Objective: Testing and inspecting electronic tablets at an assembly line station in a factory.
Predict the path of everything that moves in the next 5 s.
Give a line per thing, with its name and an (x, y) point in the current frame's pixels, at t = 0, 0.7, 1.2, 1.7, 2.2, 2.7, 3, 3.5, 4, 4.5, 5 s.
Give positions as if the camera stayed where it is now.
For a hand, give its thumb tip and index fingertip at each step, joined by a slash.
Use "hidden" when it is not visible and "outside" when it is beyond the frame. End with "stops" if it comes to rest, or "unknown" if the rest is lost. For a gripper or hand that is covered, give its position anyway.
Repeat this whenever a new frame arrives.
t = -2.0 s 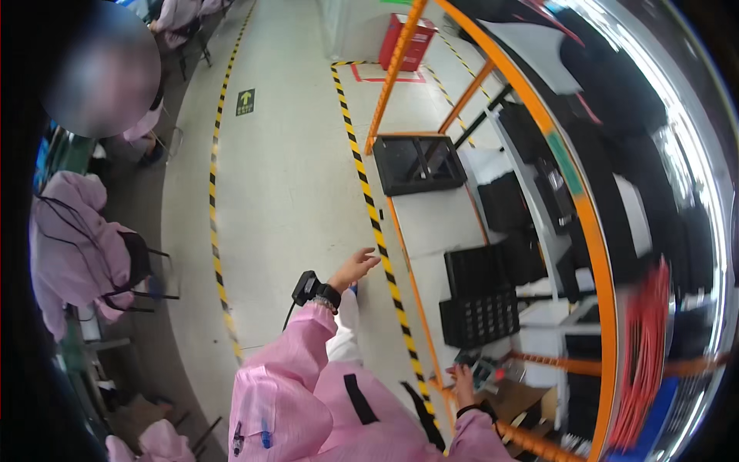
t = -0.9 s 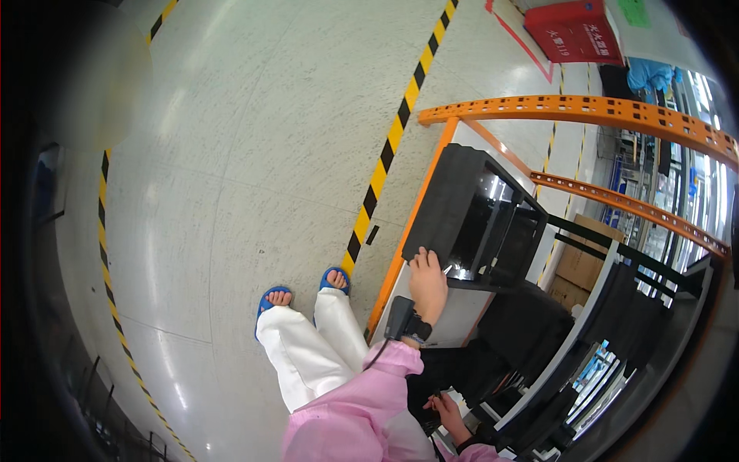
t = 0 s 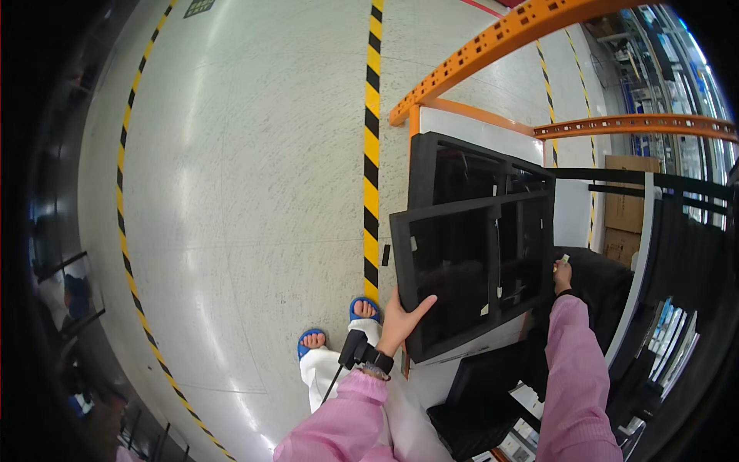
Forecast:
black foam tray with two unlit tablets: (479, 273) outside outside hidden hidden hidden hidden hidden hidden hidden hidden
small test card with yellow tape tab: (563, 260) hidden hidden (164, 461) outside hidden hidden hidden hidden hidden hidden
left hand: (431, 302)/(409, 286) outside outside outside outside unknown
right hand: (555, 259)/(552, 262) (483, 330)/(465, 336) (180, 387)/(193, 388) outside/(170, 459) outside unknown

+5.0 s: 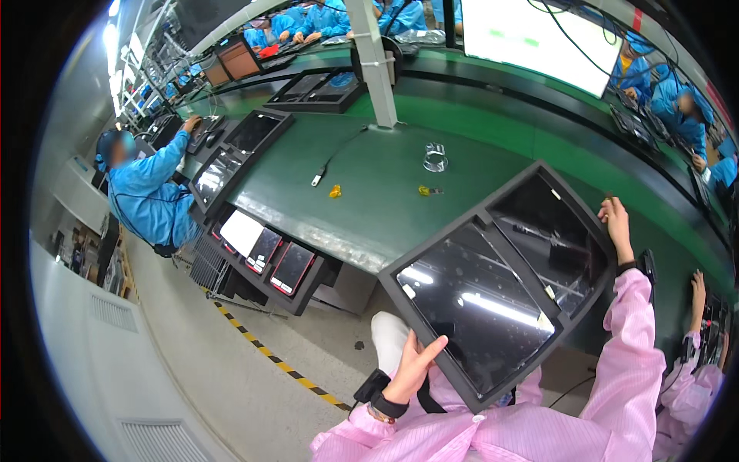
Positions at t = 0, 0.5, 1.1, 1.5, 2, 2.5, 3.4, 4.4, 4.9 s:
black foam tray with two unlit tablets: (506, 277) (512, 281) (484, 282) (401, 303) (338, 316) (338, 309) (365, 291) (396, 207) (390, 220)
small test card with yellow tape tab: (607, 200) (569, 173) (616, 247) (545, 199) (401, 187) (416, 184) (443, 178) hidden hidden
shiny clear ring-shaped piece: (434, 157) (434, 157) (434, 157) (434, 157) (434, 157) (433, 157) hidden (504, 176) (504, 176)
small test card with yellow tape tab: (430, 189) (430, 189) (430, 189) (430, 189) (430, 189) (430, 189) hidden (496, 205) (498, 200)
left hand: (443, 339)/(433, 323) (374, 312)/(388, 317) (395, 306)/(394, 297) (311, 383)/(327, 373) (287, 406)/(298, 393) (288, 397)/(299, 385) (319, 400)/(322, 386) (322, 271)/(318, 262) (318, 279)/(321, 272)
right hand: (607, 202)/(603, 206) (571, 178)/(569, 179) (614, 250)/(609, 255) (542, 203)/(533, 210) (404, 193)/(405, 195) (448, 162)/(444, 144) (453, 183)/(454, 177) (502, 213)/(498, 202) (528, 219)/(522, 206)

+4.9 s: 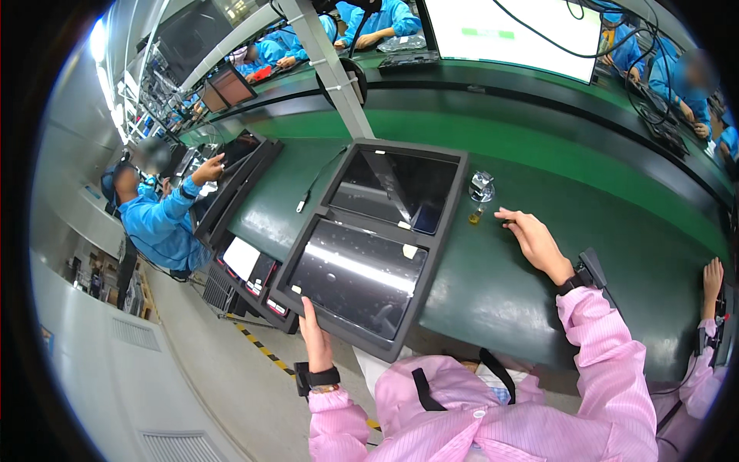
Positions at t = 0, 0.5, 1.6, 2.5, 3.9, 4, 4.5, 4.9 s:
black foam tray with two unlit tablets: (375, 237) (412, 233) stops
black foam tray for the lit tablets: hidden hidden hidden hidden (646, 238) (645, 244) (602, 309) (597, 299)
tablet with green test menu: hidden hidden hidden (730, 229) (608, 238) (606, 244) (568, 298) (568, 298)
tablet with green test menu: hidden hidden hidden hidden (660, 241) (659, 246) (618, 299) (618, 299)
small test card with yellow tape tab: hidden (620, 275) (659, 340) (661, 341) (665, 355) (663, 357) (668, 368) (672, 321)
small test card with yellow tape tab: hidden hidden hidden hidden (659, 353) (657, 356) (662, 338) (666, 321)
left hand: (305, 300)/(310, 292) (370, 316)/(347, 285) (711, 243)/(713, 239) (715, 255)/(717, 244) (573, 318)/(566, 298) (569, 322)/(561, 303) (546, 309)/(539, 297) (609, 269)/(623, 231)
right hand: (511, 228)/(504, 214) (620, 284)/(610, 282) (657, 342)/(653, 347) (661, 337)/(659, 344) (661, 356)/(653, 356) (658, 359)/(651, 359) (663, 369)/(654, 367) (667, 325)/(656, 329)

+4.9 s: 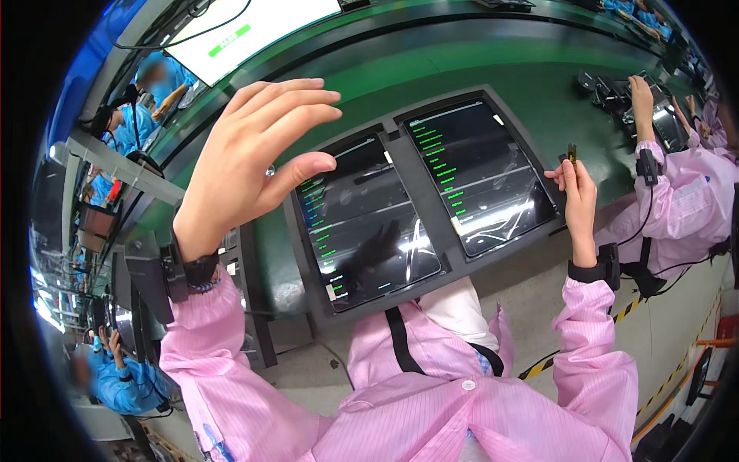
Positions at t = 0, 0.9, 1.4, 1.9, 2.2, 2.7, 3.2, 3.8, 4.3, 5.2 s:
black foam tray for the lit tablets: (420, 199) (420, 182) (426, 188) (435, 182) (422, 192) (420, 178) stops
tablet with green test menu: (367, 223) (368, 224) (382, 234) (373, 221) stops
tablet with green test menu: (480, 177) (480, 177) (480, 177) (480, 177) (480, 177) (479, 176) (479, 175) (492, 174) (480, 154) (480, 154)
small test card with yellow tape tab: (572, 154) (580, 181) (584, 185) (583, 192) (558, 179) (542, 182) (552, 166) (579, 150) (606, 232) (468, 268)
small test card with yellow tape tab: (563, 159) hidden hidden hidden hidden hidden hidden hidden hidden (458, 285)
left hand: (337, 168)/(335, 113) (425, 236)/(404, 230) (438, 245)/(420, 241) (464, 264)/(463, 226) (482, 227)/(458, 195) (488, 219)/(456, 193) (480, 208)/(446, 187) (482, 217)/(464, 208) (322, 319)/(299, 286) (316, 304)/(319, 284)
right hand: (568, 162)/(559, 175) (576, 183)/(569, 198) (576, 187)/(570, 200) (576, 195)/(570, 203) (555, 188)/(561, 197) (543, 189)/(551, 200) (556, 169)/(550, 187) (578, 155)/(571, 173) (612, 218)/(595, 218) (465, 278)/(459, 295)

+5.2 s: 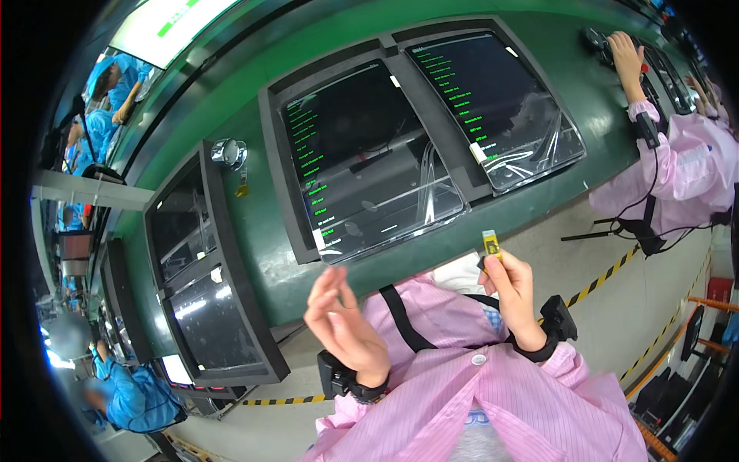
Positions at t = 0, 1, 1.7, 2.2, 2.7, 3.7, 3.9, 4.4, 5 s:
tablet with green test menu: (369, 162) (369, 162) (369, 162) (369, 162) (373, 168) (377, 167) (377, 167) (377, 166) (420, 178)
small test card with yellow tape tab: (491, 243) (451, 235) (451, 240) (448, 240) (449, 229) (451, 230) (450, 228) (461, 229) (461, 229)
small test card with yellow tape tab: (483, 263) (446, 255) (495, 241) (485, 233) (477, 229) (481, 227) (477, 230) (504, 226) (568, 173)
left hand: (328, 315)/(327, 289) (364, 307)/(366, 290) (330, 168)/(326, 137) (320, 61)/(317, 76) (335, 63)/(324, 78) (337, 63)/(320, 85) (338, 63)/(319, 87) (332, 64)/(319, 83) (315, 64)/(312, 82)
right hand: (492, 256)/(484, 274) (454, 243)/(448, 266) (465, 260)/(478, 248) (458, 243)/(471, 200) (453, 230)/(466, 196) (455, 228)/(461, 196) (453, 224)/(462, 192) (509, 225)/(496, 200) (575, 173)/(557, 186)

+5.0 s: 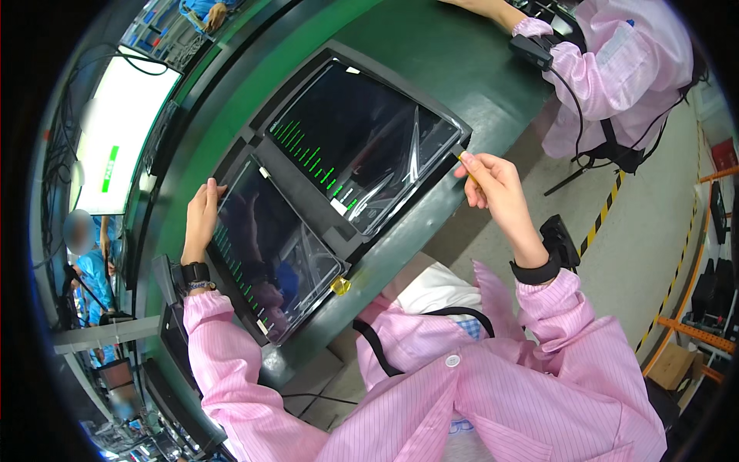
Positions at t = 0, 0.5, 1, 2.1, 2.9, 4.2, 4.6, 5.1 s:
small test card with yellow tape tab: (461, 156) (453, 148) (459, 158) (458, 171) (464, 168) hidden hidden hidden
left hand: (211, 179)/(222, 189) (218, 149)/(227, 159) (297, 68)/(292, 91) (307, 64)/(303, 91) (310, 59)/(306, 90) (243, 345)/(257, 311) (247, 338)/(235, 313) (219, 365)/(207, 335)
right hand: (466, 153)/(457, 175) (454, 145)/(450, 169) (473, 159)/(470, 140) (466, 168)/(462, 149) (463, 173)/(463, 144) (456, 110)/(438, 98) (459, 65)/(439, 67) (437, 56)/(414, 67)

